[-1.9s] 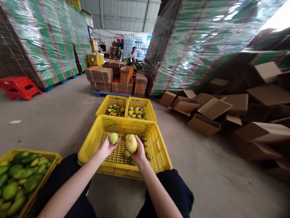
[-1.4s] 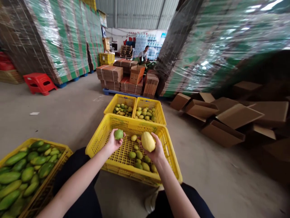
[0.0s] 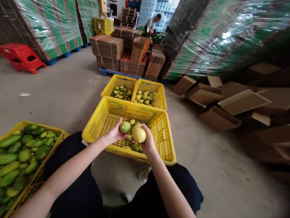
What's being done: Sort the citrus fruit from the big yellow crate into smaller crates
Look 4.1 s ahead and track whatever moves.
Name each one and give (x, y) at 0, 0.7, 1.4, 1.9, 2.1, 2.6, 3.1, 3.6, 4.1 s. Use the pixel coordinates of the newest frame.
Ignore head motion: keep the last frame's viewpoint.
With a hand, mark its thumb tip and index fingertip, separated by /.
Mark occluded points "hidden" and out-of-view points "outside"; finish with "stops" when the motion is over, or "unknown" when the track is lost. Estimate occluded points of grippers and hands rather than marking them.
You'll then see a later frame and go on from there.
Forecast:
small green lemon: (125, 127) (127, 125) (127, 118) (120, 128) (115, 138) hidden hidden hidden hidden
large yellow lemon: (139, 133) (138, 131) (143, 123) (149, 131) (154, 136) (152, 137) (147, 115) (143, 96) (143, 96)
left hand: (123, 118)/(130, 126) (129, 120)/(131, 123) (125, 116)/(127, 116) (121, 126)/(121, 126) (118, 131)/(119, 131) (118, 107)/(120, 108) (108, 142)/(106, 141) (103, 145)/(107, 142) (100, 137)/(103, 136)
right hand: (140, 123)/(137, 126) (141, 126)/(139, 125) (145, 125)/(146, 121) (153, 126)/(151, 126) (158, 130)/(154, 130) (156, 133)/(154, 133) unknown

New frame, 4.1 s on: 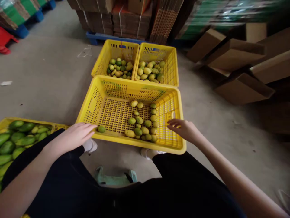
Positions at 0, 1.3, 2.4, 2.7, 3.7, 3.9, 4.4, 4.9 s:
small yellow-green lemon: hidden hidden hidden hidden (97, 111) (113, 113) (125, 118) (119, 118)
large bumpy green lemon: hidden hidden hidden (153, 110) (156, 108) (158, 108) (143, 119) (138, 121)
right hand: (166, 126)/(165, 125) (135, 112)/(135, 111) (152, 118)/(152, 119) (152, 113)/(151, 112) unknown

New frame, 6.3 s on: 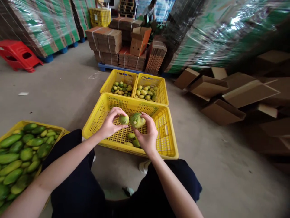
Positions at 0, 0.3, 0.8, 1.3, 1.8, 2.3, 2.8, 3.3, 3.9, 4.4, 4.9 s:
small yellow-green lemon: (124, 119) (124, 117) (114, 114) (108, 111) (110, 115) (119, 117) (121, 118) (123, 118) (120, 119) (115, 116) (116, 114)
large bumpy green lemon: (137, 121) (139, 120) (146, 127) (155, 126) (148, 127) (142, 124) (141, 125) (143, 124) (144, 125) (149, 125) (149, 123)
left hand: (129, 127)/(126, 118) (126, 123)/(125, 111) (119, 109)/(118, 111) (107, 106)/(111, 107) (114, 110)/(113, 113) (118, 113)/(122, 114) (122, 113)/(126, 116) (126, 112)/(126, 114) (122, 113)/(123, 112) (116, 111)/(120, 109) (113, 110)/(119, 106)
right hand: (134, 126)/(139, 116) (135, 126)/(142, 115) (153, 118)/(145, 118) (161, 118)/(159, 120) (153, 119)/(148, 120) (147, 115)/(142, 117) (144, 116)/(142, 118) (145, 115)/(144, 116) (146, 115)/(144, 117) (153, 117)/(150, 116) (153, 117)/(150, 116)

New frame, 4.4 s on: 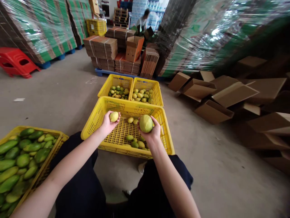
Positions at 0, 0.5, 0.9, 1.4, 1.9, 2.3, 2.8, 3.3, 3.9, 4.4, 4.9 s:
small yellow-green lemon: (114, 116) (114, 114) (119, 111) (112, 111) (108, 113) (117, 113) (122, 120) (125, 123) (123, 120) (120, 121) (117, 121)
large bumpy green lemon: (146, 124) (146, 122) (145, 120) (143, 122) (144, 123) (142, 122) (137, 122) (140, 120) (140, 124) (140, 126) (144, 127)
left hand: (114, 112)/(118, 110) (112, 110)/(117, 107) (116, 108)/(122, 106) (107, 107)/(118, 110) (104, 110)/(114, 112) (119, 117)/(116, 108) (123, 123)/(125, 116) (128, 127)/(126, 117) (124, 115)/(126, 114) (119, 116)/(122, 116) (117, 114)/(120, 114)
right hand: (149, 116)/(147, 116) (149, 116)/(146, 115) (149, 117)/(143, 116) (146, 117)/(140, 117) (148, 116)/(140, 118) (139, 120)/(144, 115) (130, 125)/(137, 117) (134, 122)/(142, 114) (143, 115)/(141, 117) (143, 116)/(141, 119) (146, 118)/(143, 120)

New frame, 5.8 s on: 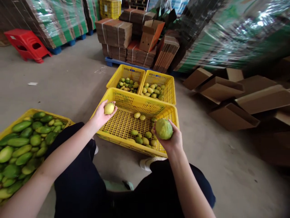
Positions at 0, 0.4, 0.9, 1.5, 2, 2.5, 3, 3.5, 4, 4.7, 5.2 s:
small yellow-green lemon: (109, 108) (107, 107) (113, 110) (117, 113) (123, 110) (129, 109) (129, 108) (135, 107) (134, 104) (121, 145) hidden
large bumpy green lemon: (164, 129) (170, 130) (161, 128) (156, 127) (145, 120) (144, 116) (144, 118) (149, 114) (147, 113) (167, 132) (167, 136)
left hand: (109, 100)/(110, 99) (110, 101)/(110, 101) (115, 105)/(116, 104) (117, 108)/(121, 106) (125, 104)/(126, 106) (127, 105)/(133, 104) (126, 102)/(133, 106) (138, 112)/(134, 103) (133, 105)/(133, 100) (128, 143)/(123, 148) (129, 105)/(130, 110)
right hand: (166, 120)/(163, 120) (171, 122)/(171, 123) (167, 123)/(164, 122) (159, 120)/(155, 119) (149, 111)/(147, 112) (148, 110)/(145, 111) (148, 110)/(146, 111) (145, 117)/(148, 108) (147, 115)/(153, 107) (170, 121)/(166, 124) (169, 124)/(164, 128)

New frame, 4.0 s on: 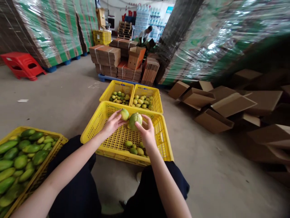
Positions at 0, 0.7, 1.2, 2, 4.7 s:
small yellow-green lemon: (124, 114) (115, 155) hidden hidden hidden
large bumpy green lemon: (135, 121) (154, 137) (155, 141) (157, 104) hidden
left hand: (124, 115)/(123, 110) (121, 153)/(117, 159) (121, 115)/(122, 120) (110, 138)/(109, 141) (137, 145)/(137, 147)
right hand: (135, 123)/(140, 116) (156, 127)/(152, 130) (155, 130)/(151, 134) (156, 111)/(153, 112) unknown

